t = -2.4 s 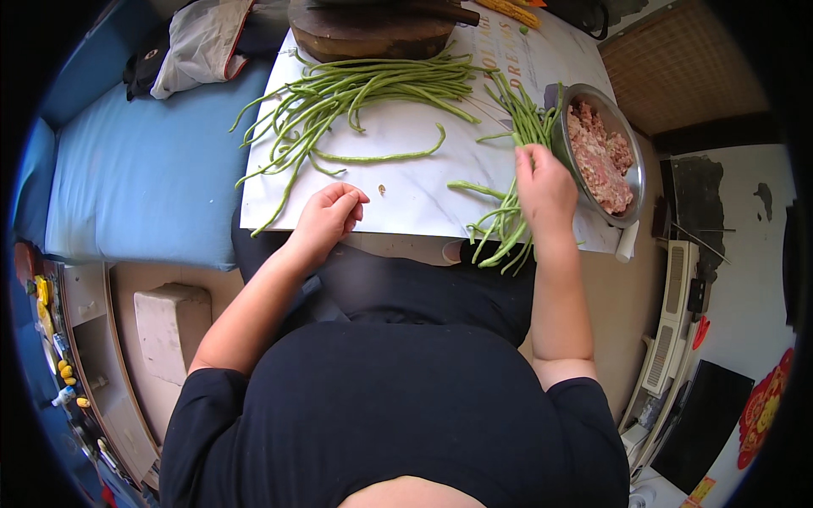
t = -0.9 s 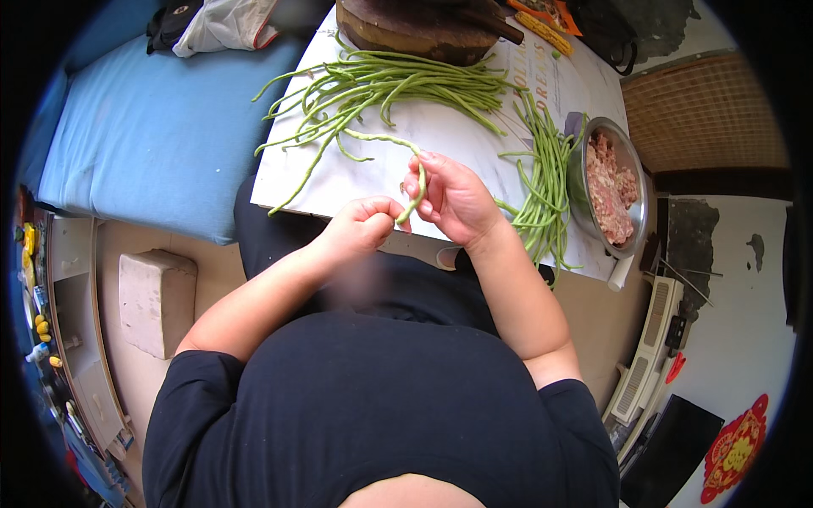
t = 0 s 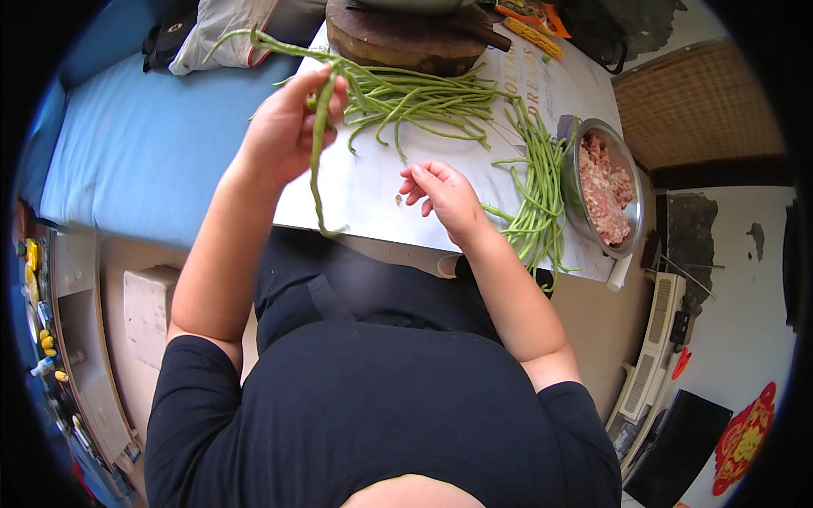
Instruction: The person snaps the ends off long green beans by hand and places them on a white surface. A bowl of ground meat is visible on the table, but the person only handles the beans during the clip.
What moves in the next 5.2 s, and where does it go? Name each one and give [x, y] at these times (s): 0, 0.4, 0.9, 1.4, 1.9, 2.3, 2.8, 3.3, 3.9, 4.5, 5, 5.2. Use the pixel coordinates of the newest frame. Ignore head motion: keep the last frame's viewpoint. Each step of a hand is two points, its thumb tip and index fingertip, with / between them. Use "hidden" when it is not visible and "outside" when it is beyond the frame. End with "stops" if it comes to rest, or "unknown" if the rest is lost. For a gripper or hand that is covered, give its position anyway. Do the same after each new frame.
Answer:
long green beans (small bunch): [323, 108] [409, 138] [392, 113] [404, 146] [425, 148] [474, 124] [395, 120] [357, 122] [67, 233] [439, 173] [421, 238] [427, 250]
left hand: [325, 71]/[341, 87] [371, 217]/[358, 232] [311, 134]/[313, 142] [367, 192]/[379, 199] [407, 262]/[408, 272] [370, 179]/[379, 193] [394, 101]/[403, 112] [353, 84]/[364, 94] unknown
right hand: [415, 169]/[402, 177] [416, 106]/[394, 113] [430, 99]/[427, 116] [400, 153]/[375, 180] [435, 151]/[421, 153] [470, 79]/[457, 70] [403, 137]/[374, 150] [382, 98]/[335, 123] [466, 112]/[456, 112] [428, 181]/[407, 178] [433, 235]/[420, 253] [443, 242]/[423, 267]

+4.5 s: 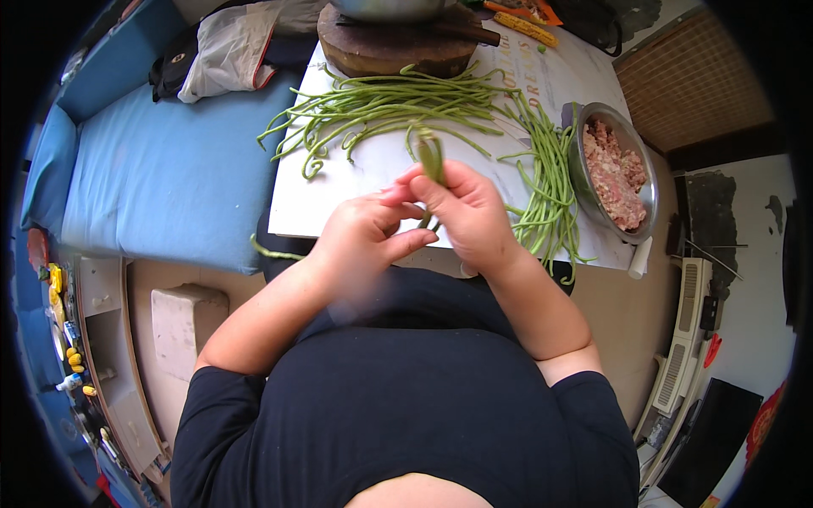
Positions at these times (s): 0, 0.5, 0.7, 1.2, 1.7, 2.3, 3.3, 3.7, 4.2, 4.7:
long green beans (small bunch): [431, 171] [418, 234] [422, 244] [426, 243] [425, 237] [428, 211] [538, 223] [466, 149] [518, 196] [543, 200]
left hand: [426, 234]/[413, 227] [412, 221]/[402, 220] [414, 224]/[410, 232] [383, 196]/[401, 215] [410, 238]/[415, 242] [419, 172]/[415, 176] [484, 80]/[509, 104] [473, 111]/[487, 125] [490, 190]/[509, 202] [480, 219]/[496, 226]
right hand: [419, 179]/[401, 179] [431, 231]/[423, 250] [439, 237]/[424, 263] [436, 223]/[422, 256] [433, 229]/[424, 241] [433, 206]/[419, 225] [568, 177]/[553, 184] [505, 141]/[455, 139] [564, 146]/[552, 141] [585, 142]/[580, 140]

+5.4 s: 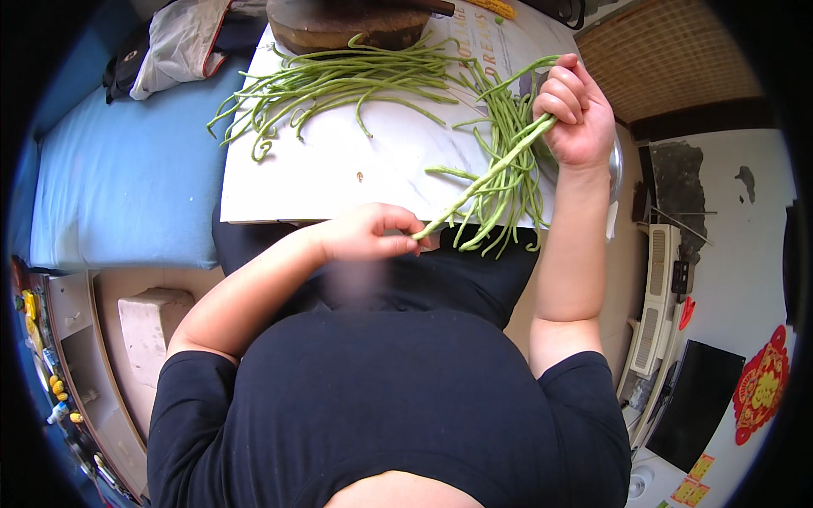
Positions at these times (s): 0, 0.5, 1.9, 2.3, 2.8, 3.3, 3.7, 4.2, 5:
long green beans (small bunch): [533, 132] [542, 148] [502, 157] hidden hidden hidden hidden hidden hidden
long green bean: [368, 97] [368, 97] [368, 97] [375, 93] [362, 118] [423, 160] [518, 122] hidden hidden
left hand: [413, 248]/[426, 248] [396, 221]/[395, 226] [376, 192]/[375, 220] [343, 176]/[359, 193] [361, 188]/[375, 196] [369, 222]/[380, 230] [362, 202]/[368, 224] [324, 175]/[335, 198] [289, 174]/[299, 191]
right hand: [576, 62]/[581, 62] [569, 76]/[555, 78] [494, 125]/[501, 118] [365, 146]/[366, 141] [385, 154]/[375, 158] [418, 147]/[396, 146] [510, 128]/[510, 121] [355, 204]/[352, 195] [377, 95]/[381, 81]

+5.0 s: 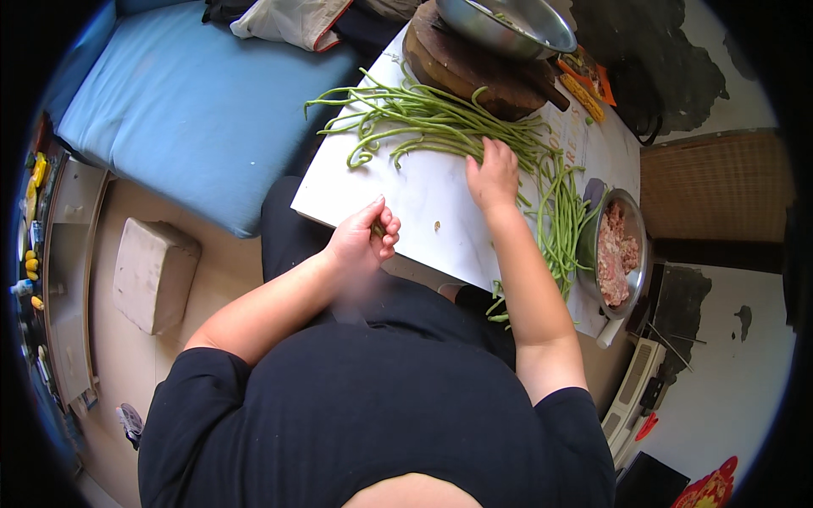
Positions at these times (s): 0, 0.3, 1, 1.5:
long green bean: [432, 128] [431, 124] [458, 205] [513, 251]
left hand: [380, 197]/[385, 218] [366, 188]/[379, 194] [368, 154]/[372, 163] [407, 282]/[409, 281]
right hand: [475, 156]/[483, 145] [489, 164]/[493, 159] [538, 253]/[541, 245] [587, 243]/[591, 231]

